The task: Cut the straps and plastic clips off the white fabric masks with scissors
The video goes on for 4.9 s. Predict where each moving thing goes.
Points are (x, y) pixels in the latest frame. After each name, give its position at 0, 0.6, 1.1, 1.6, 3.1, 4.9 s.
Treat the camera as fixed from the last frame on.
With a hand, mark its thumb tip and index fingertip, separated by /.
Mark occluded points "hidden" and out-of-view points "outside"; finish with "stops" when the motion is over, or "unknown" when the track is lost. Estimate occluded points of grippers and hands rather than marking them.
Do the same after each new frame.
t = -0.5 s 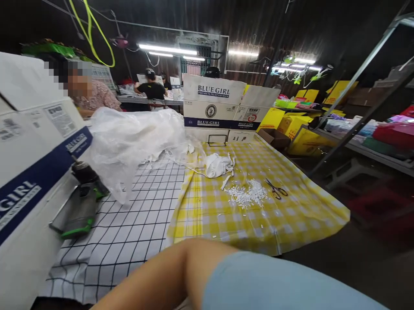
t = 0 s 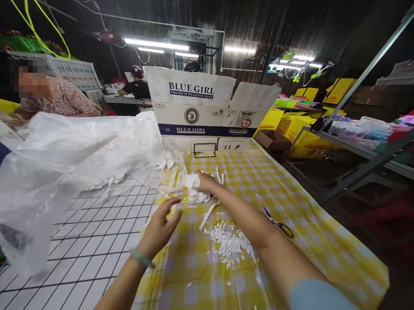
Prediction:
clear plastic bag: (81, 164) (102, 148) (89, 142) hidden (82, 173) (82, 173)
bunch of white fabric masks: (120, 177) (120, 177) (116, 167) (102, 215) (112, 228) (112, 228)
white fabric mask with straps: (196, 189) (232, 168) stops
white fabric mask with straps: hidden hidden hidden hidden (156, 250) (145, 284)
left hand: (179, 206)/(180, 199) (117, 152)/(116, 148) (101, 117)/(101, 125) unknown
right hand: (196, 182)/(197, 175) (158, 173)/(155, 169) (137, 151)/(141, 148) (104, 196)/(104, 194) outside (199, 290)/(201, 245)

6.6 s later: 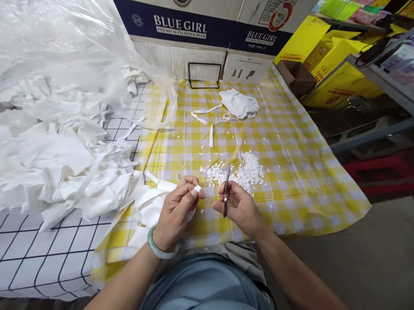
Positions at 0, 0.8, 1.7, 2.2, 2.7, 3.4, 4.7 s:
metal scissors: (226, 191) (211, 207) (215, 205) (238, 179) (155, 200) (169, 182) (149, 155)
white fabric mask with straps: (154, 207) (154, 206) (158, 204) (151, 201) (101, 212) (135, 175) (122, 186)
left hand: (196, 188)/(202, 200) (196, 193)/(201, 205) (203, 193)/(208, 204) (195, 214)/(193, 236) unknown
right hand: (212, 204)/(219, 195) (207, 217)/(220, 214) (210, 211)/(226, 215) (217, 195)/(225, 195) (146, 228)/(162, 216) (154, 199)/(163, 175) (133, 172)/(142, 158)

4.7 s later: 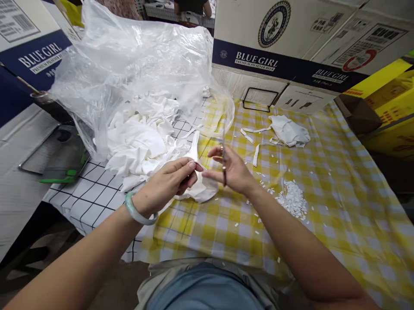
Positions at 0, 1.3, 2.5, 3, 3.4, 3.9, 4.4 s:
metal scissors: (224, 161) (251, 218) (251, 221) (278, 228) (217, 197) (329, 114) (195, 146)
white fabric mask with straps: (199, 179) (190, 193) (191, 195) (194, 195) (198, 183) (291, 129) (291, 130)
left hand: (199, 162)/(199, 173) (239, 199)/(243, 216) (246, 205)/(248, 219) (247, 211)/(247, 224) (209, 193)/(219, 191) (243, 157)/(247, 154) (177, 148)/(176, 150)
right hand: (206, 171)/(211, 161) (237, 227)/(256, 228) (241, 222)/(258, 234) (257, 226)/(274, 227) (225, 200)/(224, 192) (305, 115)/(320, 111) (179, 152)/(189, 142)

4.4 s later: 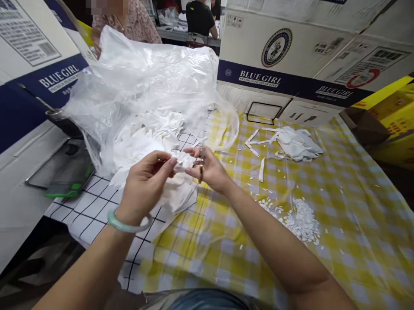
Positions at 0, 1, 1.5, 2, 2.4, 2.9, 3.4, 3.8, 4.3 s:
metal scissors: (201, 164) (235, 195) (241, 217) (247, 245) (261, 247) (259, 245) (259, 244) (269, 247) (298, 236)
white fabric mask with straps: (176, 185) (167, 222) (178, 216) (181, 238) (197, 229) (206, 226) (208, 227) (215, 226) (188, 224)
left hand: (184, 166)/(183, 168) (219, 237)/(213, 248) (199, 234)/(215, 248) (239, 232)/(247, 249) (252, 229)/(254, 248) (254, 230)/(256, 248) (255, 230)/(261, 248) (268, 229)/(269, 246) (232, 233)/(242, 229)
right hand: (185, 169)/(196, 159) (210, 220)/(217, 207) (218, 206)/(227, 206) (228, 251)/(232, 244) (248, 262)/(267, 258) (245, 256)/(266, 259) (246, 253)/(266, 261) (258, 249)/(279, 267) (263, 240)/(259, 237)

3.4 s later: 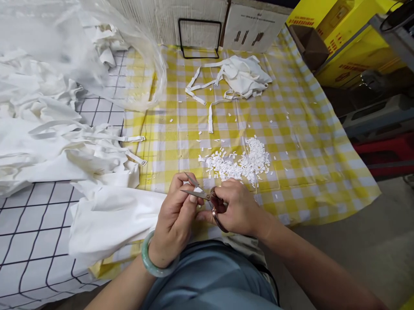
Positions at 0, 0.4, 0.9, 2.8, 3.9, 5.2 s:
metal scissors: (210, 199) (222, 195) (237, 180) (74, 129) hidden (205, 202)
white fabric mask with straps: (113, 222) (125, 215) (101, 224) outside (102, 232) (122, 221)
left hand: (195, 192)/(204, 207) (211, 184)/(215, 200) (151, 214)/(166, 202) unknown
right hand: (195, 215)/(218, 211) (212, 203)/(233, 208) (204, 198)/(203, 195) (12, 199)/(77, 199) unknown

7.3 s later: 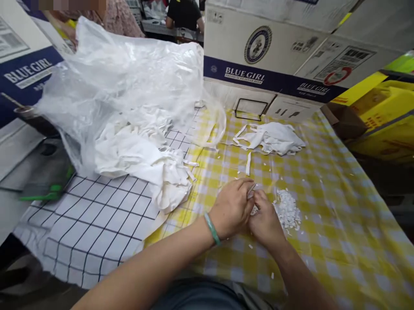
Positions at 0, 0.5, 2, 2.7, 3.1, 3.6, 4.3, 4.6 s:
metal scissors: (251, 193) (182, 162) (233, 181) (219, 191) (243, 183) (226, 184) (203, 155) (190, 170)
white fabric mask with straps: (171, 183) (162, 188) (200, 189) (176, 202) (177, 172) (199, 179) (189, 198) (177, 208)
left hand: (256, 194)/(260, 186) (163, 203)/(168, 195) (181, 169)/(188, 169) (170, 206)/(170, 204) (143, 127)/(152, 123) (188, 181)/(173, 188) (164, 192)/(169, 195) (165, 201)/(173, 211)
right hand: (242, 205)/(242, 204) (183, 171)/(186, 165) (223, 189)/(228, 182) (203, 205)/(210, 189) (225, 193)/(235, 186) (218, 189)/(226, 183) (184, 178)/(195, 170) (164, 198)/(180, 180)

